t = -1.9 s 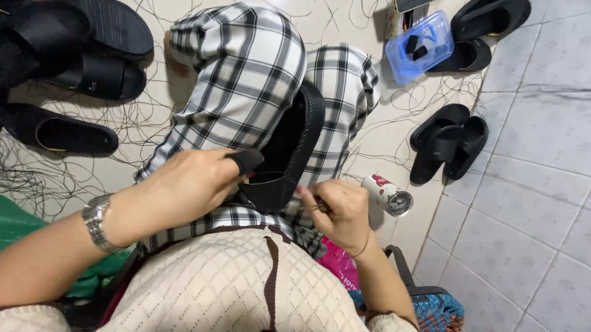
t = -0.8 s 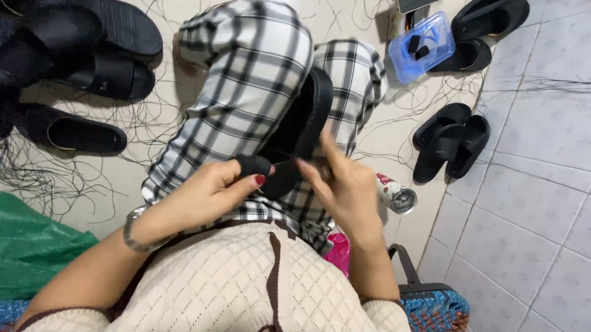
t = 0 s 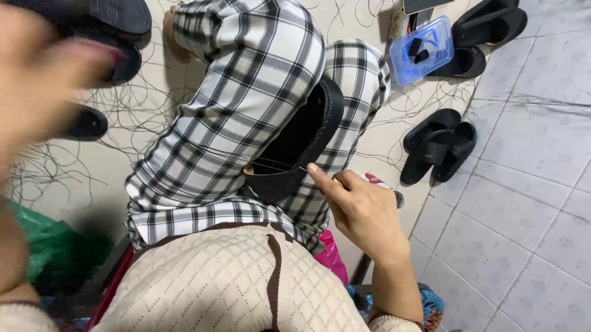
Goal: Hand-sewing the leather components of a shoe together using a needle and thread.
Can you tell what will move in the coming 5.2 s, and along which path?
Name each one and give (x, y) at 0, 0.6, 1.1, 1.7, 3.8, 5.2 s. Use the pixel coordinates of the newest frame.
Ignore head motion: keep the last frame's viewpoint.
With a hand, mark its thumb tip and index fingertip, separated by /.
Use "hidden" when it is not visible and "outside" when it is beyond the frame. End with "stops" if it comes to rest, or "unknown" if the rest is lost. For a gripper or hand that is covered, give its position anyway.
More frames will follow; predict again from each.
sewing awl: (338, 184) (321, 181) (310, 171) (309, 178) (519, 245) (338, 185)
black sewing thread: hidden hidden hidden (287, 165) hidden (265, 165)
right hand: (333, 187)/(312, 166) (324, 196)/(309, 167) (312, 186)/(306, 164) (315, 180)/(313, 174) (506, 236)/(534, 243) (332, 185)/(315, 170)

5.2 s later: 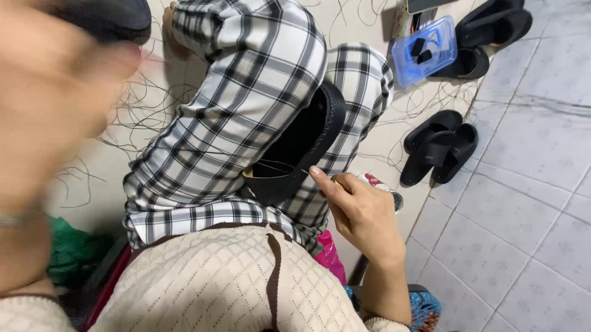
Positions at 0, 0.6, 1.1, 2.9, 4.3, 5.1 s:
sewing awl: (338, 185) (325, 178) (316, 181) (523, 263) (334, 185) (316, 182)
black sewing thread: (263, 164) (278, 167) (291, 169) (366, 207) (264, 163) hidden
left hand: (127, 37)/(108, 105) (307, 123)/(307, 103) (286, 193)/(266, 182) unknown
right hand: (331, 185)/(315, 170) (321, 188)/(308, 160) (321, 186)/(322, 180) (556, 257)/(576, 266) (332, 192)/(314, 169) (316, 188)/(316, 169)

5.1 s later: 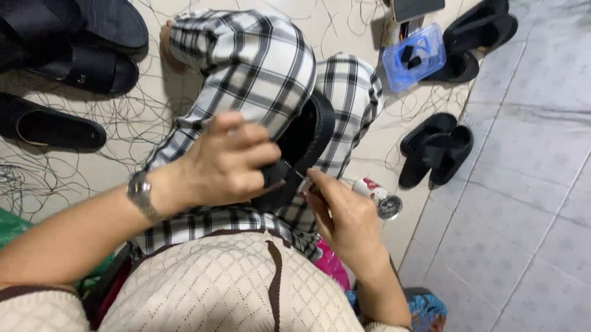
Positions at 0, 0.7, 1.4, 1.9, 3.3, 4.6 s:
sewing awl: (309, 184) (349, 213) (316, 202) (506, 260) (332, 181) (311, 179)
black sewing thread: hidden hidden (278, 181) hidden hidden (291, 173)
left hand: (277, 165)/(254, 169) (276, 181)/(298, 148) (267, 199)/(275, 181) (106, 71)/(99, 63) unknown
right hand: (309, 189)/(308, 171) (347, 220)/(332, 183) (297, 204)/(291, 185) (528, 248)/(549, 255) (329, 186)/(308, 165) (341, 201)/(313, 177)

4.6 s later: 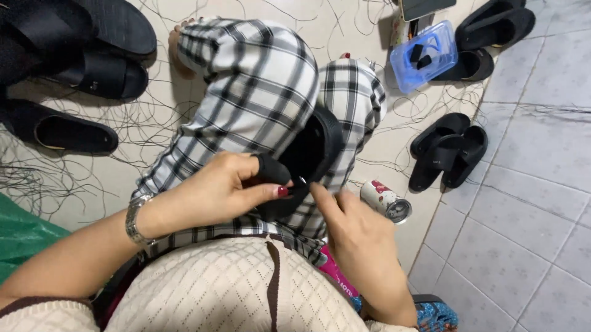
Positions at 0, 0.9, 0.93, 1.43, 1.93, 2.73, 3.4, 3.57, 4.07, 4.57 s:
sewing awl: (316, 191) (312, 184) (312, 183) (310, 186) (316, 190) (355, 209) (496, 223) (329, 201) (328, 222) (338, 191)
black sewing thread: (295, 185) (285, 177) (284, 177) (285, 183) (294, 184) (288, 177) (280, 189) (278, 191) (279, 189) (271, 169)
left hand: (280, 194)/(290, 181) (274, 185)/(256, 183) (274, 190)/(254, 186) (279, 193)/(258, 194) (283, 196)/(288, 185) (277, 194)/(267, 189) (174, 117)/(159, 105) (284, 177)/(257, 176) (281, 172)/(262, 168) (38, 65)/(41, 69)
right hand: (346, 214)/(317, 189) (321, 191)/(318, 175) (321, 191)/(319, 178) (315, 195)/(313, 184) (335, 206)/(315, 186) (342, 214)/(323, 206) (478, 231)/(508, 216) (307, 198)/(314, 183) (298, 214)/(296, 213) (333, 192)/(314, 176)

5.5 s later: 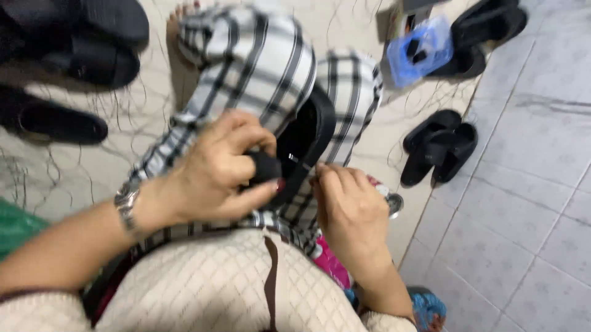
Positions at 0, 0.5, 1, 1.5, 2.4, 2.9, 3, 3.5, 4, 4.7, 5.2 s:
sewing awl: (311, 171) (335, 199) (336, 192) (333, 194) (316, 201) (512, 251) (446, 193) (332, 187) (333, 186) (334, 184) (319, 176)
black sewing thread: (284, 171) (305, 181) (307, 183) (304, 179) (277, 169) (261, 191) (266, 185) (277, 182) (267, 156) (278, 166) (273, 164)
left hand: (277, 184)/(255, 169) (277, 189)/(294, 169) (292, 173)/(299, 147) (274, 182)/(282, 123) (257, 187)/(255, 185) unknown
right hand: (319, 177)/(320, 171) (350, 211)/(326, 180) (305, 200)/(316, 182) (304, 195)/(324, 178) (294, 196)/(288, 187) (527, 230)/(550, 240) (444, 201)/(456, 184) (303, 172)/(302, 178) (332, 190)/(319, 171) (338, 196)/(313, 162) (321, 182)/(324, 175)

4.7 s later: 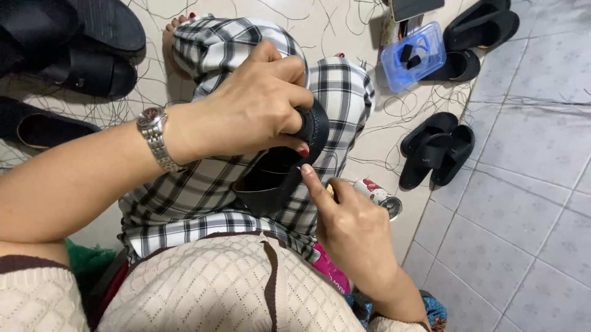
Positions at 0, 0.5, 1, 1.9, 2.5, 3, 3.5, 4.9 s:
sewing awl: (328, 188) (313, 181) (310, 178) (338, 202) (329, 210) (506, 247) (325, 187) (310, 169)
black sewing thread: (272, 172) (268, 169) (284, 170) (301, 187) (280, 178) (255, 190) (276, 186) (273, 165)
left hand: (306, 153)/(278, 128) (113, 115)/(82, 117) (268, 213)/(278, 209) (285, 177)/(292, 154) (258, 185)/(250, 179) (75, 75)/(72, 69) (289, 153)/(260, 162) (311, 153)/(274, 126)
right hand: (332, 200)/(307, 167) (315, 187)/(318, 180) (320, 187)/(315, 177) (308, 207)/(313, 206) (304, 204)/(297, 192) (508, 225)/(542, 232) (300, 176)/(302, 182) (311, 183)/(303, 159)

